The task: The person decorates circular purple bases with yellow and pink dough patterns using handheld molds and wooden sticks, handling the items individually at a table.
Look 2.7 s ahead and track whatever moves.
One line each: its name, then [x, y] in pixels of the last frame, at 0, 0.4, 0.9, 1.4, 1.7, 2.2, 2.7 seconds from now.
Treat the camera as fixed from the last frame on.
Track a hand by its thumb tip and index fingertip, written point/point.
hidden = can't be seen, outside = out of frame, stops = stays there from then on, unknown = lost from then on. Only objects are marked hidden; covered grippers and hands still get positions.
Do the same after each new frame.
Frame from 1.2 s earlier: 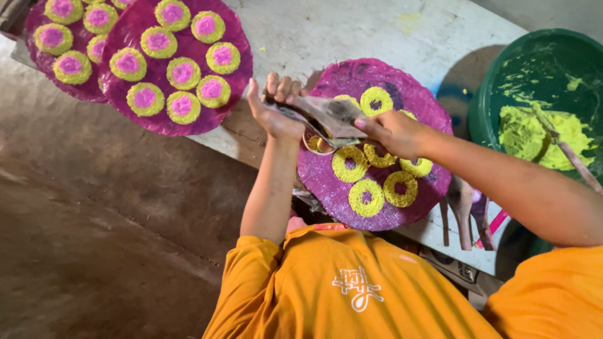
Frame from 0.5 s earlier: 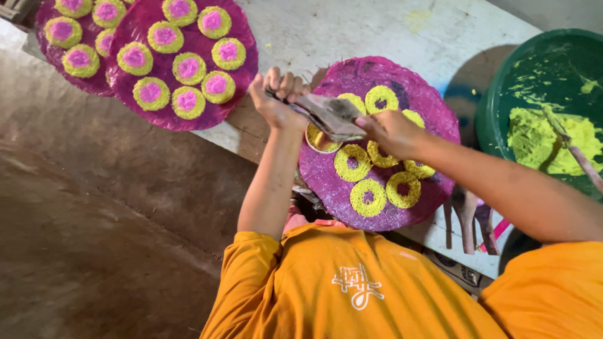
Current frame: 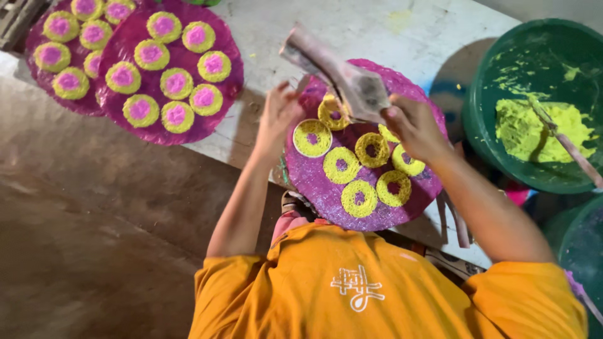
wooden dough press with brass cylinder: [351, 87] [457, 104] [447, 55] [428, 42] [421, 57] stops
thin circular ring mold: [312, 137] [315, 136] [254, 149] [261, 156] stops
left hand: [295, 109]/[288, 82] [323, 156]/[295, 110] [267, 162]/[231, 130] [266, 165]/[234, 142] [236, 210]/[267, 165] outside outside
right hand: [385, 109]/[381, 117] [474, 158]/[431, 152] [432, 92]/[446, 93] [421, 70]/[443, 65] [451, 117]/[465, 107] [435, 239]/[484, 232] [454, 226]/[503, 210]

